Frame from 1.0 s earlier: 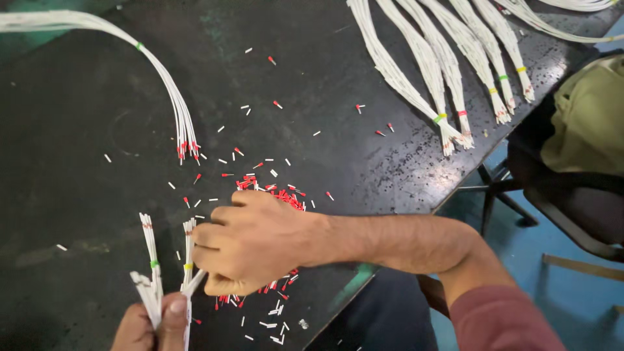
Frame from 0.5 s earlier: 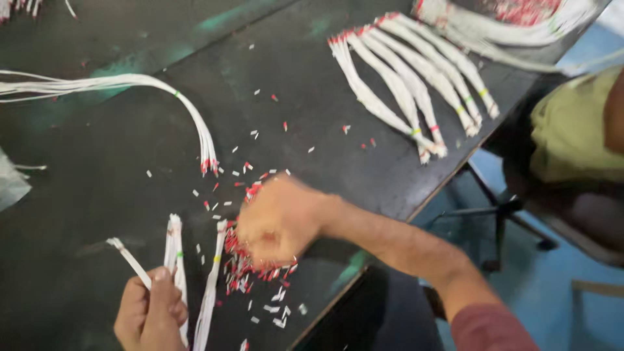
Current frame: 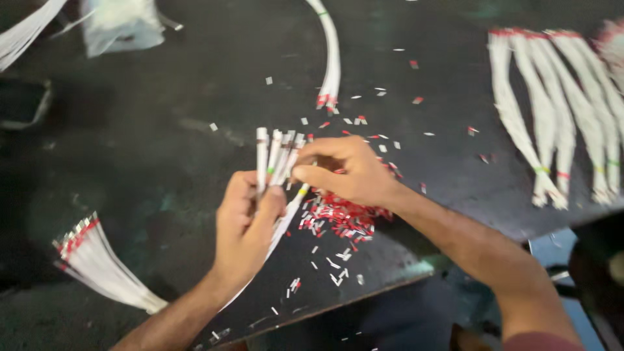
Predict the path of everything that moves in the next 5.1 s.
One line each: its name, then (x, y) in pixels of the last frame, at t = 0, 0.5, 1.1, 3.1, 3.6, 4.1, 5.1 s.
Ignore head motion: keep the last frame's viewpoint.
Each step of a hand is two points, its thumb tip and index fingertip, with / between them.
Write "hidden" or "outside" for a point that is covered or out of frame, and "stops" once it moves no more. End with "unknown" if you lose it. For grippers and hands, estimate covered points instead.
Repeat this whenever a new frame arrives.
bunch of white wires with stripped copper ends: (270, 185) (271, 203) (252, 203) hidden hidden (255, 213) (259, 213)
left hand: (274, 192)/(272, 189) (290, 204)/(291, 204) (274, 193)/(283, 193) unknown
right hand: (298, 176)/(292, 167) (328, 190)/(321, 182) (381, 145)/(378, 147) (290, 210)/(299, 190) (293, 210)/(299, 193) (308, 202)/(316, 180) (303, 210)/(312, 190)

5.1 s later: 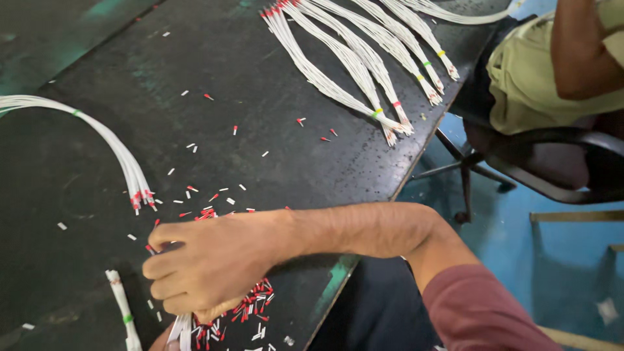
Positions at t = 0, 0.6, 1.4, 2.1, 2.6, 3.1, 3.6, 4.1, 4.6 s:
bunch of white wires with stripped copper ends: (181, 330) (140, 344) (180, 313) (161, 329) (169, 325) (167, 327) (166, 330) (156, 329) (178, 322)
small red wire ferrule: hidden hidden hidden hidden (183, 253) (188, 250) (191, 272) (177, 264) (181, 252)
left hand: (164, 319)/(157, 309) (126, 344)/(122, 330) (179, 331)/(190, 313) (167, 338)/(170, 317) (181, 325)/(184, 312) (181, 324)/(184, 311) (179, 326)/(185, 313) (160, 334)/(164, 320) (184, 329)/(184, 319)
right hand: (204, 312)/(199, 287) (193, 223)/(184, 205) (186, 263)/(174, 247) (251, 262)/(240, 259) (191, 244)/(183, 241) (194, 241)/(190, 239) (196, 263)/(187, 259) (238, 268)/(223, 259) (207, 243)/(195, 230)

